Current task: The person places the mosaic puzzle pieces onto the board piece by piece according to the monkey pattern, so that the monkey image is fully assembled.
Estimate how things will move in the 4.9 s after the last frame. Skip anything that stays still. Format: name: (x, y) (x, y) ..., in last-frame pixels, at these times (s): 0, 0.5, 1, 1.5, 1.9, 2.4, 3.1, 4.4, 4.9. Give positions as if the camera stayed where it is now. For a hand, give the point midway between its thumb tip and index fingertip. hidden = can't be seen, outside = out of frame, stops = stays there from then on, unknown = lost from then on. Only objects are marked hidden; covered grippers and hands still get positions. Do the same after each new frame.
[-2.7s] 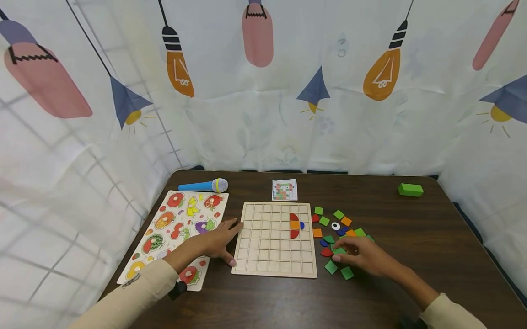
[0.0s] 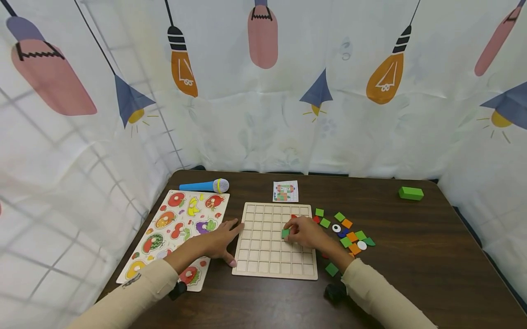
round white eye tile: (337, 228) (337, 228) (337, 228) (337, 228) (337, 228) (337, 228) (336, 228) (331, 224) (318, 223)
right hand: (276, 238) (277, 240) (276, 239) (289, 229) (314, 227) (328, 229) (327, 230) (320, 226) (307, 226)

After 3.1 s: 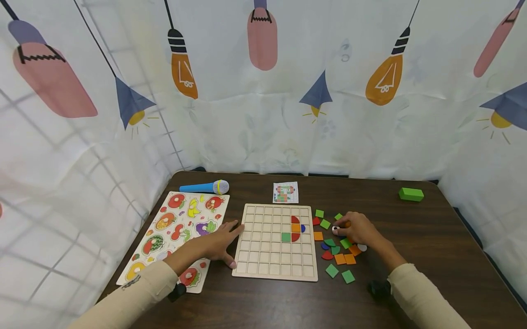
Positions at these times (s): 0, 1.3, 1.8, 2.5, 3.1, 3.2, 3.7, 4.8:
round white eye tile: (336, 229) (331, 225) (318, 224) (297, 225) (287, 227) stops
right hand: (327, 232) (320, 227) (307, 228) (287, 227) (278, 228) stops

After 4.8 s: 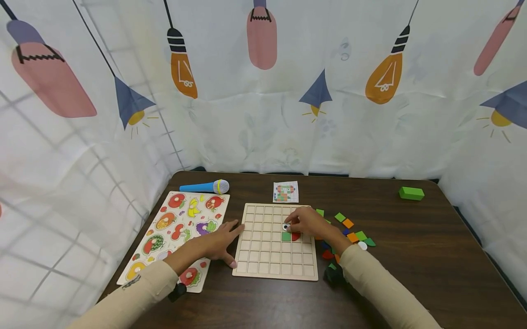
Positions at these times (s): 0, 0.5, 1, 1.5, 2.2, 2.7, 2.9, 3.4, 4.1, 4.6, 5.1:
right hand: (278, 229) (277, 229) (276, 230) (279, 221) (309, 211) (314, 212) (312, 213) (312, 214) (312, 214) (309, 211) (302, 213)

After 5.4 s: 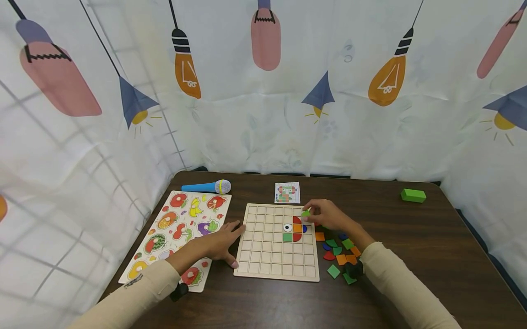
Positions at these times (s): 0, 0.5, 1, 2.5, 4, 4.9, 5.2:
light green square tile: (306, 214) (294, 217) (289, 217) stops
light green square tile: (342, 218) (342, 218) (342, 218) hidden (341, 217) (307, 213) (295, 214)
right hand: (296, 217) (287, 218) (281, 219) (303, 212) (335, 218) (298, 216) (287, 216)

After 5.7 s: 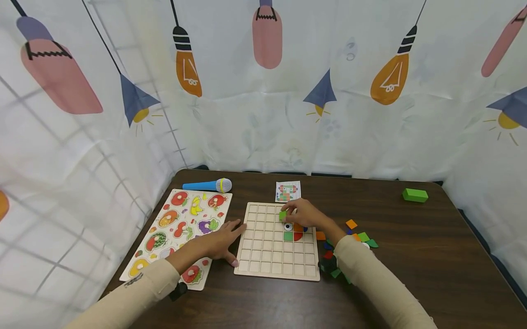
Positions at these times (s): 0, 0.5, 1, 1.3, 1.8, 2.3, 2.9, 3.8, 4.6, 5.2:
light green square tile: (329, 224) (329, 224) (329, 224) (329, 224) (329, 224) (329, 223) (328, 223) (309, 214) (281, 214) (271, 215)
right hand: (274, 217) (270, 219) (272, 217) (285, 210) (311, 219) (320, 225) (320, 225) (299, 218) (274, 216) (262, 218)

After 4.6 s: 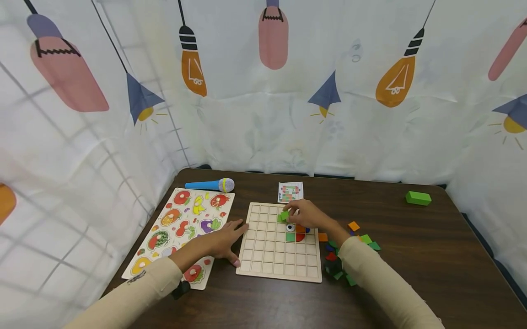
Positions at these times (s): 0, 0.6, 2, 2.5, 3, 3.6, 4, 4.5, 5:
light green square tile: (284, 215) (273, 215) stops
red quarter-circle tile: (321, 223) (321, 223) (321, 223) (321, 223) (322, 223) (323, 223) (322, 221) (314, 213) (288, 213)
right hand: (277, 217) (265, 218) (296, 211) (313, 223) (315, 225) (315, 226) (313, 226) (303, 216) (277, 216)

